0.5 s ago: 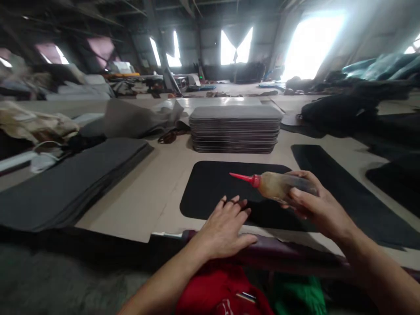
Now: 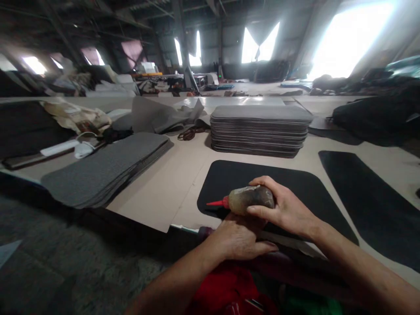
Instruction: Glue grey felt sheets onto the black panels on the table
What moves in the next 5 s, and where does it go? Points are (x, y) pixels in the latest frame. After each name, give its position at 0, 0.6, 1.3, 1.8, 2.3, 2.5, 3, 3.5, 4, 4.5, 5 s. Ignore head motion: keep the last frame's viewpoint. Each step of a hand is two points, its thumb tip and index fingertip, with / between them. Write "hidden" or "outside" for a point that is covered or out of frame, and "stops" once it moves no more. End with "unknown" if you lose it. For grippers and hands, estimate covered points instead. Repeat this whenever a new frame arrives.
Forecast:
glue bottle with red nozzle: (246, 200) (233, 197) (226, 195) (225, 185) (225, 185) (225, 186) (225, 188) (225, 180) (227, 171) (230, 154) (250, 153)
left hand: (277, 249)/(276, 211) (278, 250)/(278, 213) (279, 249)/(274, 217) (281, 252)/(271, 218) (281, 252)/(271, 218) (281, 251)/(271, 218) (281, 251)/(271, 217) stops
right hand: (248, 207)/(250, 189) (236, 199)/(237, 189) (232, 195)/(230, 187) (230, 185)/(229, 179) (230, 187)/(229, 178) (230, 186)/(230, 178) (230, 189)/(229, 181) (228, 180)/(228, 173) (231, 171)/(231, 165) (232, 154)/(232, 147) (252, 152)/(251, 144)

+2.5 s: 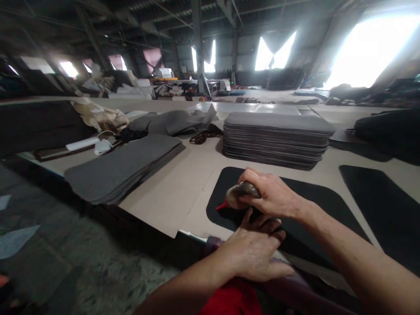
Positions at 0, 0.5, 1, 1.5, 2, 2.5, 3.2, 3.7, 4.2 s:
glue bottle with red nozzle: (238, 196) (238, 198) (238, 189) (240, 180) (244, 161) (265, 162) (379, 193) outside outside
left hand: (299, 275)/(286, 235) (299, 275)/(287, 235) (299, 275)/(287, 235) (300, 276)/(289, 234) (305, 279)/(290, 234) (302, 278)/(291, 235) (290, 266)/(287, 233) (287, 262)/(285, 233) (286, 260)/(284, 232)
right hand: (244, 196)/(243, 187) (244, 199)/(243, 191) (241, 190)/(242, 182) (244, 180)/(245, 174) (246, 162)/(246, 154) (267, 161)/(267, 154) (391, 197)/(389, 184) outside outside

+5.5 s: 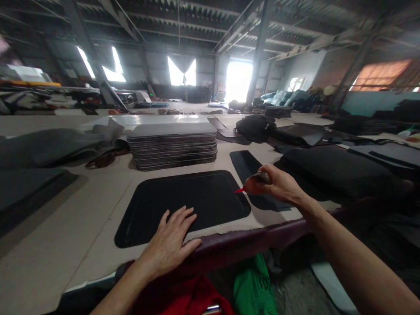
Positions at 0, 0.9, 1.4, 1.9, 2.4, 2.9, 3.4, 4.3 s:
glue bottle with red nozzle: (255, 184) (242, 208) (234, 201) (229, 210) (209, 209) (153, 217) (158, 211) (179, 210)
right hand: (260, 184)/(259, 176) (242, 214)/(245, 196) (227, 217)/(230, 200) (231, 212)/(231, 202) (212, 210)/(211, 200) (161, 216)/(156, 206) (165, 210)/(162, 202) (186, 211)/(183, 197)

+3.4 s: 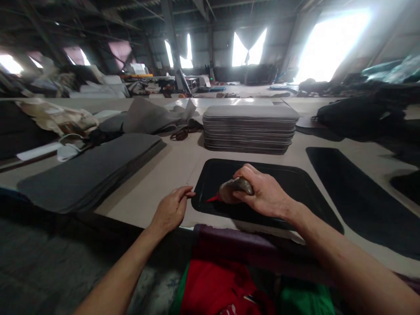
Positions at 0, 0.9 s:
glue bottle with red nozzle: (232, 191) (252, 196)
right hand: (239, 192)/(237, 183) (260, 200)/(258, 184)

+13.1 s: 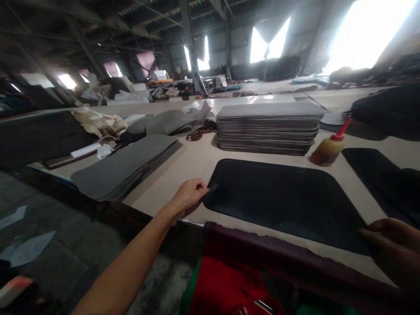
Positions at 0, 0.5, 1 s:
left hand: (208, 190)/(204, 194) (207, 192)/(204, 194) (204, 190)/(203, 182)

